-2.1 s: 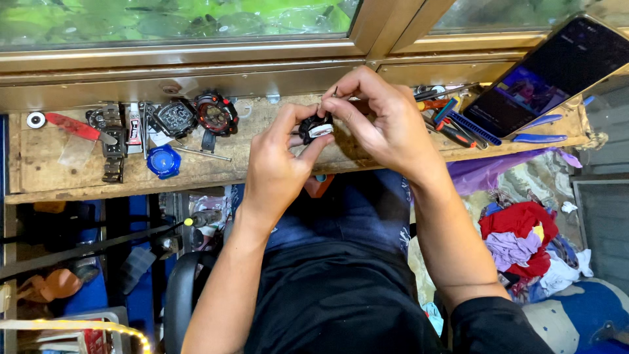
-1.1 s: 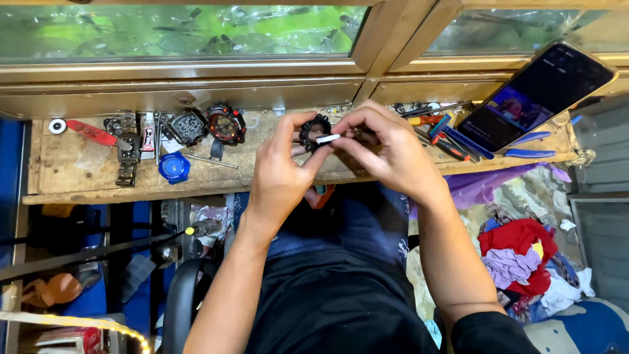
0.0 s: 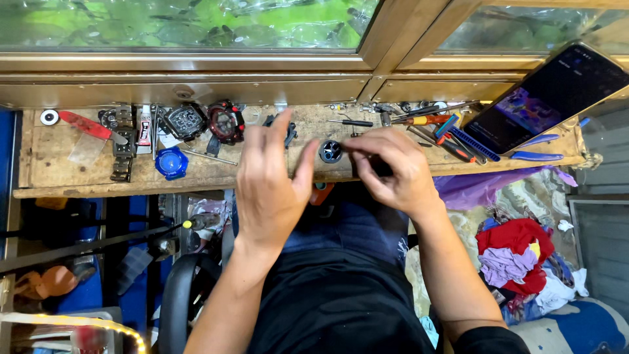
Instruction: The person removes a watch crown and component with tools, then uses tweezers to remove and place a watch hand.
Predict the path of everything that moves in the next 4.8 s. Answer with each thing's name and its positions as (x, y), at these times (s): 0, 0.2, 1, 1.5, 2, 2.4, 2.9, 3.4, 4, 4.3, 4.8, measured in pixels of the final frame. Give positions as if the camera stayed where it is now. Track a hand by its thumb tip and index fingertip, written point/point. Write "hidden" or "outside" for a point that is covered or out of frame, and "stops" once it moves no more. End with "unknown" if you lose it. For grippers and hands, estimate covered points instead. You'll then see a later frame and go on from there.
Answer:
thin metal pry tool: hidden hidden hidden (366, 148) (360, 148) (353, 155) (360, 148) (370, 159) (352, 159) stops
left hand: (313, 140)/(287, 109) (347, 163)/(331, 130) (337, 160)/(327, 136) (338, 158)/(326, 140) (337, 161)/(327, 141) (335, 160)/(328, 140) (337, 158)/(330, 141) (337, 157)/(328, 139) (336, 158)/(328, 139) (335, 159)/(332, 143) (334, 159)/(331, 149)
right hand: (353, 154)/(344, 145) (384, 142)/(361, 127) (366, 153)/(359, 144) (379, 146)/(373, 137) (367, 152)/(369, 146) (354, 159)/(351, 151) (364, 151)/(362, 129) (369, 162)/(381, 154) (350, 161)/(345, 150) stops

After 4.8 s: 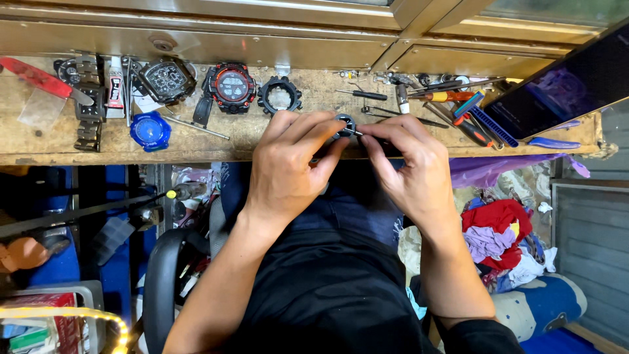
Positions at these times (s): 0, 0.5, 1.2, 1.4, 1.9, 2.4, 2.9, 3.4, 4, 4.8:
thin metal pry tool: (363, 135) (362, 134) (364, 136) (364, 134) (363, 135) (362, 135) (362, 137) (363, 138) (364, 137) (384, 118)
right hand: (363, 135)/(356, 126) (363, 135)/(358, 128) (361, 137)/(359, 130) (365, 135)/(363, 129) (365, 136)/(364, 129) (363, 134)/(361, 128) (363, 140)/(362, 131) (362, 139)/(362, 131) (364, 138)/(361, 131) (407, 111)/(407, 103)

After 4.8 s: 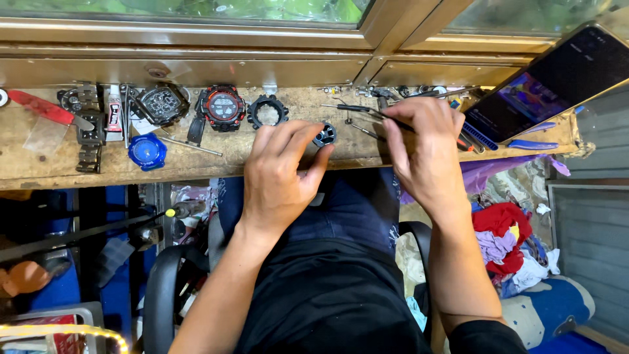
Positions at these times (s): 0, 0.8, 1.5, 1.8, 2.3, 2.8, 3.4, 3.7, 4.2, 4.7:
black tweezers: (395, 120) (352, 149) (350, 152) (350, 151) (352, 151) (355, 146) (354, 131) (355, 133) (355, 129) (357, 138)
right hand: (387, 121)/(386, 114) (348, 153)/(345, 142) (347, 152)/(345, 145) (350, 150)/(348, 145) (348, 151)/(348, 146) (352, 146)/(351, 139) (355, 134)/(356, 126) (359, 140)/(362, 129) (357, 134)/(355, 128) (359, 140)/(359, 136)

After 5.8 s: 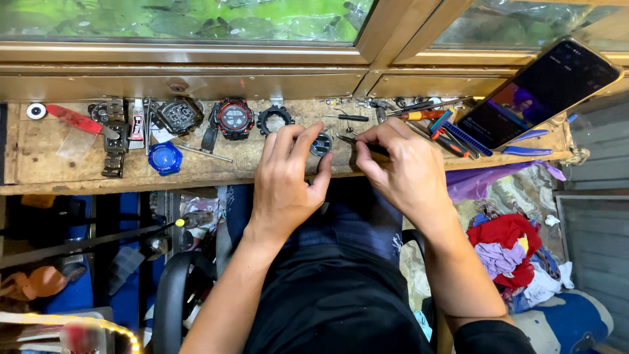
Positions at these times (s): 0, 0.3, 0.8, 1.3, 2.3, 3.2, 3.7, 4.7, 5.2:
black tweezers: (366, 146) (372, 146) (354, 149) (350, 151) (345, 152) (344, 145) (334, 146) stops
right hand: (357, 147)/(359, 144) (359, 139)/(360, 137) (356, 151)/(352, 147) (352, 150)/(348, 147) (347, 150)/(344, 146) (346, 149)/(339, 139) (336, 148)/(331, 141) stops

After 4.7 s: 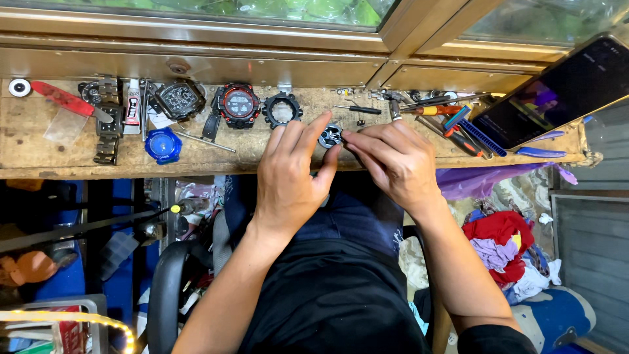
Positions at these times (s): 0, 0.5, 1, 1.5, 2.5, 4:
black tweezers: (344, 141) (346, 140) (346, 140) (347, 141) (343, 142) (364, 130)
left hand: (335, 146)/(330, 113) (338, 146)/(334, 129) (340, 146)/(334, 138) (338, 145)/(333, 129) stops
right hand: (349, 141)/(342, 136) (353, 142)/(344, 136) (353, 141)/(345, 135) (352, 142)/(346, 135) (353, 143)/(343, 139) (364, 136)/(364, 125)

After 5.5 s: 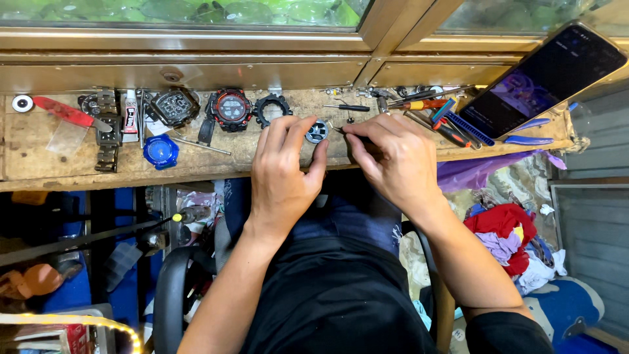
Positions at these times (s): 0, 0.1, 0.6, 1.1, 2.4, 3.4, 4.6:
black tweezers: (347, 134) (347, 134) (348, 135) (350, 132) (361, 135) (353, 139) (355, 135)
left hand: (322, 141)/(315, 119) (323, 141)/(316, 119) (324, 140)/(315, 119) (327, 141)/(318, 119) (345, 126)/(343, 125) (338, 132)/(339, 132) (334, 136)/(335, 133)
right hand: (349, 134)/(346, 134) (349, 133)/(346, 133) (348, 134)/(347, 132) (351, 131)/(348, 129) (356, 133)/(356, 125) (352, 141)/(351, 132) (359, 140)/(356, 132)

